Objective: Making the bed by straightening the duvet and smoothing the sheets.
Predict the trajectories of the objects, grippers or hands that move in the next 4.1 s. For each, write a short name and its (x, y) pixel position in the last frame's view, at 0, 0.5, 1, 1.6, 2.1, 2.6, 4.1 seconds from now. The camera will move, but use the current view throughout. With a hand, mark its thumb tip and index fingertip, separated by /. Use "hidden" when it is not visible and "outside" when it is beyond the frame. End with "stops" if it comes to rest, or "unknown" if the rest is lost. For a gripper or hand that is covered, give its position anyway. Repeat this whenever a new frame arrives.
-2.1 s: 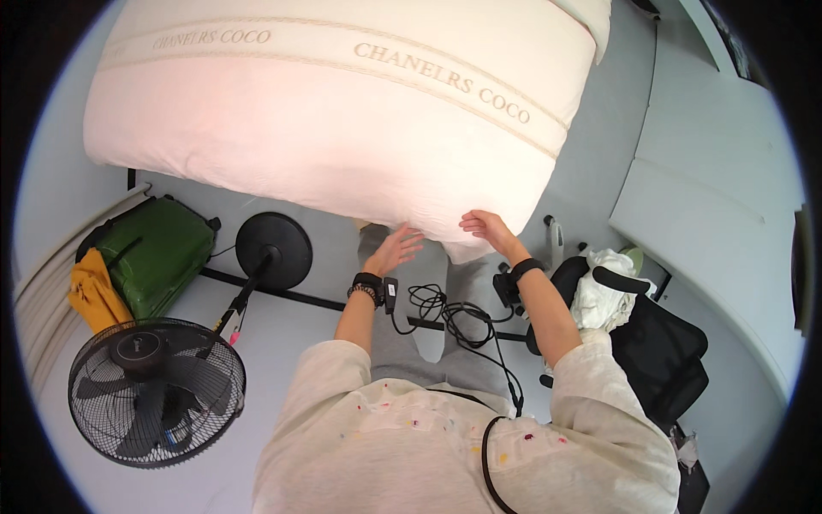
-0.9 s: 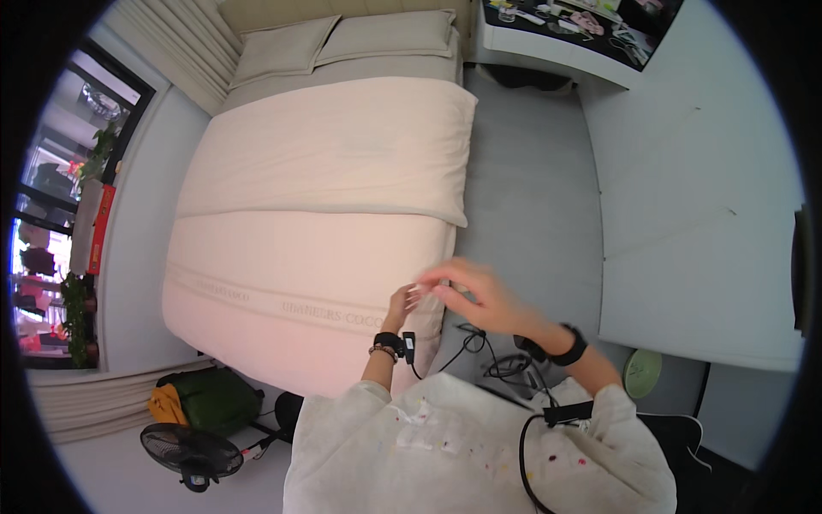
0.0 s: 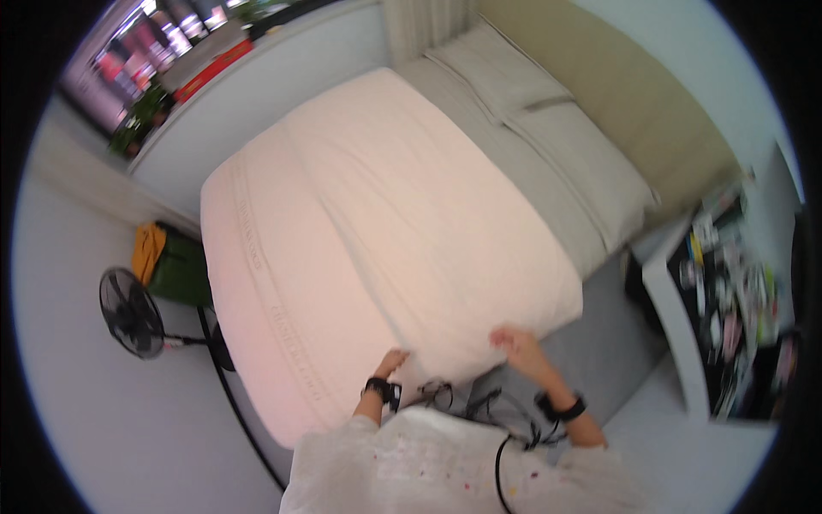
pale pink duvet: (372, 251) (381, 260) (381, 257) (373, 263) (374, 249) (378, 232) (371, 272)
left hand: (413, 356)/(410, 358) (429, 383)/(429, 389) (426, 387)/(428, 390) (429, 389)/(433, 392) (416, 364)/(417, 373) (395, 361)/(405, 367) (398, 352)/(408, 352)
right hand: (511, 343)/(500, 339) (513, 265)/(513, 246) (478, 370)/(460, 362) (404, 304)/(398, 290) (472, 293)/(465, 277) (441, 178)/(448, 167) (391, 274)/(390, 256)

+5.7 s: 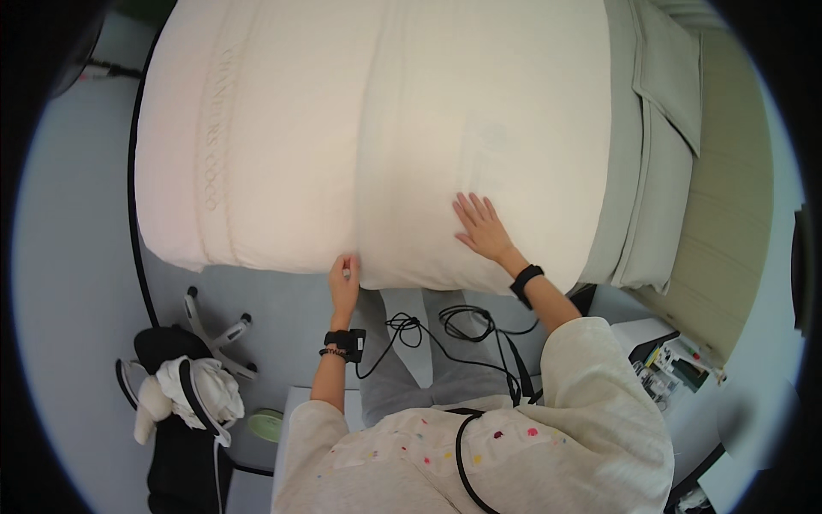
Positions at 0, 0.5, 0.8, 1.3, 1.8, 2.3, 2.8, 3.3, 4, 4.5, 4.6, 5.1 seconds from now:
pale pink duvet: (379, 128) (461, 120) (493, 126) (502, 112) (502, 88) (488, 90) (458, 156) (442, 184) (454, 199) (432, 196) (427, 196) (460, 206)
left hand: (360, 259)/(359, 259) (496, 197)/(494, 166) (483, 260)/(493, 230) (464, 264)/(478, 254) (427, 206)/(414, 171) (369, 250)/(327, 235) (361, 242)/(349, 232) (347, 293)/(338, 289) (485, 274)/(487, 272) (402, 280)/(397, 266) (360, 281)/(355, 266) (429, 301)/(423, 299)
right hand: (457, 241)/(451, 212) (510, 230)/(507, 215) (564, 214)/(576, 199) (555, 297)/(562, 290) (583, 144)/(598, 135) (571, 244)/(579, 242) (568, 265)/(565, 264) (542, 289)/(542, 282) (509, 260)/(491, 260) (511, 283)/(512, 272) (527, 285)/(528, 272) (525, 302)/(514, 298)

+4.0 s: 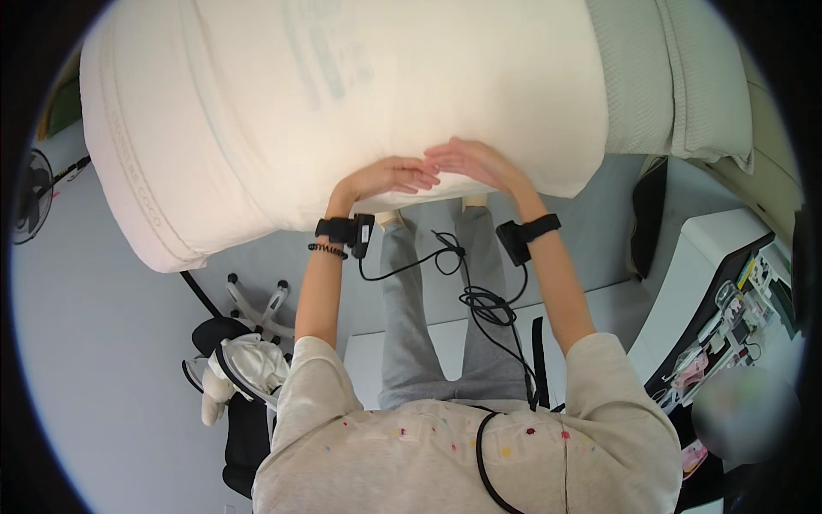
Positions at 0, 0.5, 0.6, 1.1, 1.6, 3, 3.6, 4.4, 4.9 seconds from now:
pale pink duvet: (340, 96) (361, 102) (354, 104) (339, 103) (335, 116) (316, 82) (316, 82) (234, 93) (210, 89)
left hand: (421, 175)/(437, 170) (367, 210)/(363, 195) (324, 226)/(319, 211) (337, 239)/(349, 235) (361, 160)/(388, 156) (260, 235)/(257, 228) (280, 228)/(277, 225) (239, 236)/(213, 217) (262, 256)/(252, 257)
right hand: (453, 143)/(430, 151) (518, 175)/(519, 159) (545, 173)/(544, 154) (512, 201)/(501, 197) (460, 132)/(433, 135) (615, 182)/(620, 176) (356, 263)/(355, 257) (372, 235)/(376, 230) (331, 258)/(315, 253)

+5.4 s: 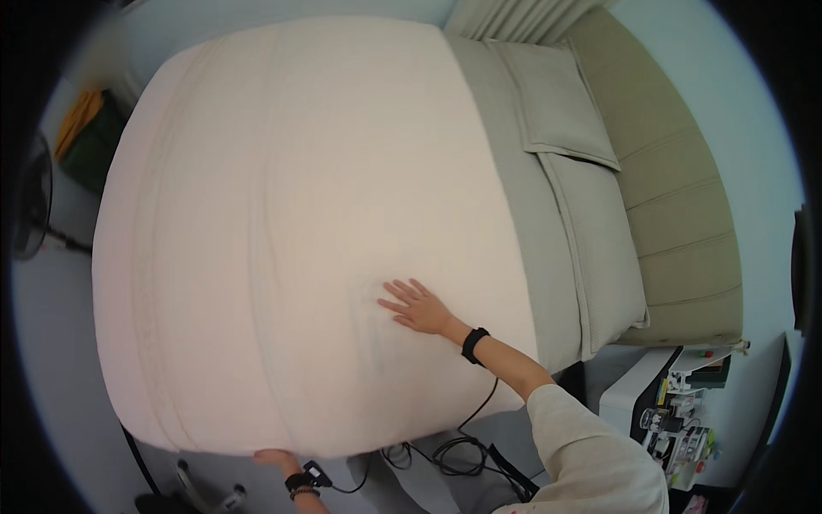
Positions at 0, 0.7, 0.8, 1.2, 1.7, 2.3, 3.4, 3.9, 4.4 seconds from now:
pale pink duvet: (315, 231) (336, 201) (357, 188) (330, 191) (313, 191) (313, 201) (309, 185) (310, 183) (298, 209)
left hand: (258, 445)/(259, 439) (264, 373)/(276, 384) (266, 368)/(277, 381) (257, 370)/(275, 367) (252, 367)/(277, 381) (250, 374)/(274, 375) (257, 382)/(272, 384) (252, 368)/(278, 377) (245, 388)/(257, 395)
right hand: (399, 320)/(385, 300) (463, 300)/(460, 277) (478, 231)/(491, 213) (335, 206)/(347, 175) (433, 180)/(438, 158) (270, 188)/(267, 167) (273, 127)/(283, 109) (270, 356)/(244, 327) (427, 375)/(410, 380)

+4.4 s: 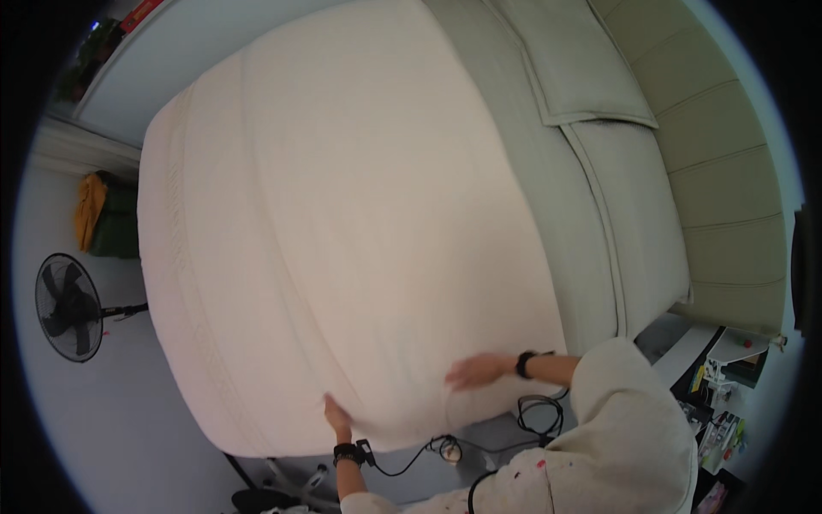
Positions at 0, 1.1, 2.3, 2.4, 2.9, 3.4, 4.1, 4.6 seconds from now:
pale pink duvet: (347, 238) (372, 301) (396, 242) (396, 242) (375, 244) (378, 267) stops
left hand: (324, 396)/(335, 397) (425, 389)/(410, 356) (472, 398)/(468, 397) (471, 404)/(466, 404) (439, 428)/(436, 424) (423, 437)/(426, 441) (380, 475)/(386, 469) (458, 502)/(459, 492)
right hand: (468, 385)/(454, 389) (493, 374)/(511, 352) (552, 379)/(543, 385) (549, 392)/(543, 397) (557, 391)/(554, 391) (549, 386)/(549, 383) (558, 462)/(556, 457) (599, 371)/(598, 367)

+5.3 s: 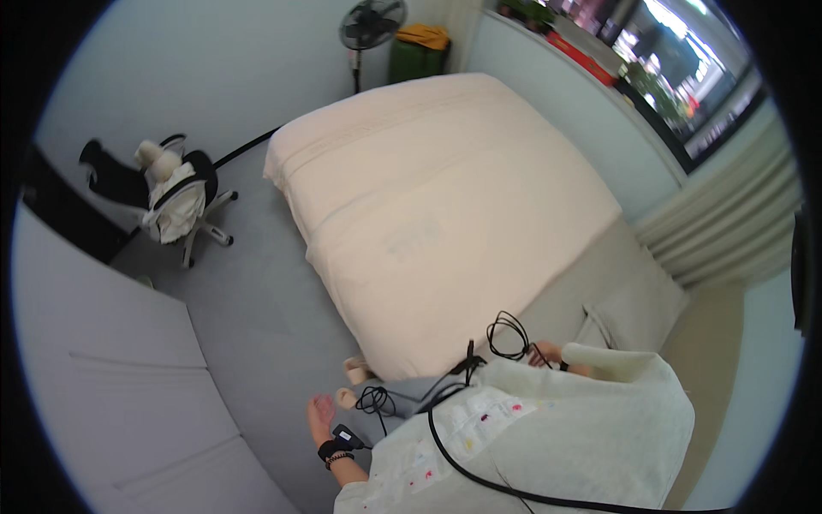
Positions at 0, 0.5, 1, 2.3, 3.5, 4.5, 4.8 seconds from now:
pale pink duvet: (437, 206) (437, 206) (446, 225) (449, 235) (452, 239) (456, 229) (442, 232)
left hand: (313, 398)/(320, 396) (396, 387)/(392, 390) (417, 364)/(413, 364) (381, 392)/(361, 400) (407, 377)/(408, 376) (362, 400)/(361, 390) (367, 414)/(362, 410)
right hand: (525, 353)/(527, 356) (539, 336)/(545, 335) (535, 346)/(543, 345) (536, 348)/(548, 352) (534, 352)/(540, 346) (453, 345)/(449, 346) (494, 312)/(485, 318)

